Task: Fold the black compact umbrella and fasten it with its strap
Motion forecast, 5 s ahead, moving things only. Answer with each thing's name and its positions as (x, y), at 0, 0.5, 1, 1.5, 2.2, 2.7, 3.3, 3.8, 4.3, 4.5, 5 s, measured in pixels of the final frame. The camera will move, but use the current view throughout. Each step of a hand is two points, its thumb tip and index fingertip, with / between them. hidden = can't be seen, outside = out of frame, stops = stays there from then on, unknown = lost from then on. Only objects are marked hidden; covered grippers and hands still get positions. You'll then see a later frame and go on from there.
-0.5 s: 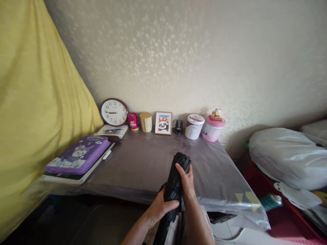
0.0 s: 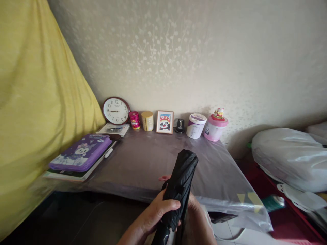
black compact umbrella: (177, 192) (173, 187) (164, 183) (162, 182) (162, 181) (163, 181) (165, 182) (164, 183) (165, 188) (167, 184) (175, 185)
left hand: (180, 202)/(181, 195) (175, 198)/(177, 193) (167, 195)/(166, 178) (166, 189)/(162, 181) (163, 187)/(163, 183) (167, 188)/(166, 178) (167, 193)/(168, 177) (167, 195)/(167, 178) (171, 197)/(170, 183) (171, 194)/(169, 182) (169, 210)/(167, 183)
right hand: (170, 191)/(169, 181) (173, 187)/(176, 186) (173, 193)/(174, 200) (179, 189)/(183, 195) (184, 185)/(180, 185) (186, 186)/(182, 187) (176, 184)/(172, 185) (171, 185)/(170, 183) (172, 185)/(168, 181) (188, 170)/(190, 163) (193, 157)/(190, 159)

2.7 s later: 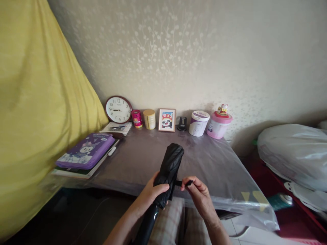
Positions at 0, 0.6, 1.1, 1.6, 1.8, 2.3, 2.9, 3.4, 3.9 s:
black compact umbrella: (166, 178) (167, 180) (167, 180) (167, 186) (170, 182) (177, 183) (175, 173) stops
left hand: (169, 185)/(168, 176) (169, 191)/(170, 175) (169, 192)/(169, 176) (173, 195)/(172, 180) (173, 192)/(171, 180) (171, 207)/(169, 181) (173, 197)/(168, 184) (166, 196)/(162, 179) (165, 199)/(164, 179)
right hand: (188, 184)/(185, 185) (178, 182)/(174, 183) (174, 183)/(172, 181) (175, 183)/(170, 179) (190, 168)/(192, 161) (195, 155)/(193, 157) (207, 162)/(204, 163) (195, 167)/(192, 168) (183, 171)/(183, 177)

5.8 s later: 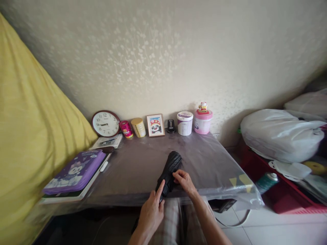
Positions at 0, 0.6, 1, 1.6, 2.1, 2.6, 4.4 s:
black compact umbrella: (169, 174) (166, 175) (164, 174) (160, 171) (161, 173) (167, 163) (171, 168)
left hand: (160, 200)/(162, 181) (160, 195)/(156, 178) (153, 192)/(150, 175) (146, 191)/(148, 175) (146, 192)/(148, 173) (151, 187)/(150, 185) (157, 191)/(151, 198)
right hand: (173, 173)/(176, 179) (177, 175)/(177, 178) (185, 173)/(185, 177) (201, 166)/(201, 171) (203, 167)/(201, 171) (204, 168)/(203, 172) (191, 174)/(189, 172)

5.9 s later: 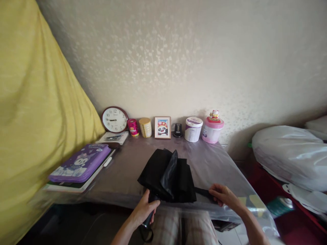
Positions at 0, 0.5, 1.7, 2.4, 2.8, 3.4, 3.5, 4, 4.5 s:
black compact umbrella: (168, 177) (177, 185) (180, 185) (180, 185) (178, 184) (177, 185) (176, 185) (177, 187) (179, 187)
left hand: (160, 201)/(158, 195) (159, 207)/(158, 189) (160, 205)/(160, 189) (161, 184)/(165, 192) (156, 182)/(153, 176) (162, 205)/(160, 184) (162, 206)/(160, 184) (164, 206)/(161, 187) (163, 207)/(163, 188)
right hand: (208, 191)/(212, 195) (207, 170)/(207, 173) (182, 153)/(177, 154) (180, 155)/(177, 154) (172, 153)/(173, 154) (171, 154)/(172, 155) (171, 154)/(172, 156) (166, 167)/(166, 168) (175, 155)/(176, 157)

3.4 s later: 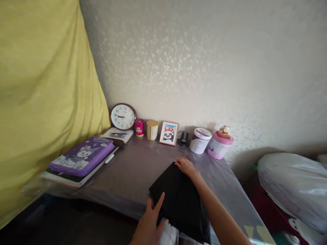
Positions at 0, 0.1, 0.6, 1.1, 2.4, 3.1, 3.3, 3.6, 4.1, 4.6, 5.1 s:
left hand: (162, 218)/(162, 194) (162, 219)/(162, 194) (163, 219)/(163, 197) (163, 221)/(164, 199) (163, 222)/(164, 199) (163, 219)/(163, 200) (162, 219)/(163, 201) (164, 221)/(160, 198) (161, 223)/(171, 203) (161, 222)/(168, 201) (161, 223)/(168, 202)
right hand: (176, 163)/(176, 164) (176, 163)/(177, 165) (172, 176)/(171, 177) (180, 164)/(180, 167) (202, 193)/(205, 203) (182, 171)/(184, 178) (174, 171)/(175, 176) (171, 172)/(170, 176) (169, 172)/(169, 176) (179, 167)/(177, 167) (178, 161)/(177, 163)

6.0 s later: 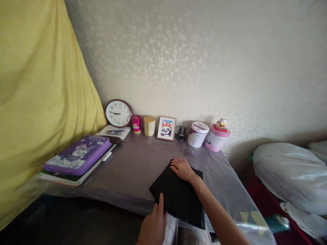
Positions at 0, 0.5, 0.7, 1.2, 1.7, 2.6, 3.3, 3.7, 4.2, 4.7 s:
right hand: (172, 167)/(170, 166) (174, 163)/(173, 165) (193, 156)/(191, 155) (199, 185)/(198, 189) (193, 172)/(195, 181) (175, 165)/(173, 168) (170, 167)/(167, 168) (174, 185)/(170, 179) (175, 164)/(172, 160) (170, 164)/(168, 167)

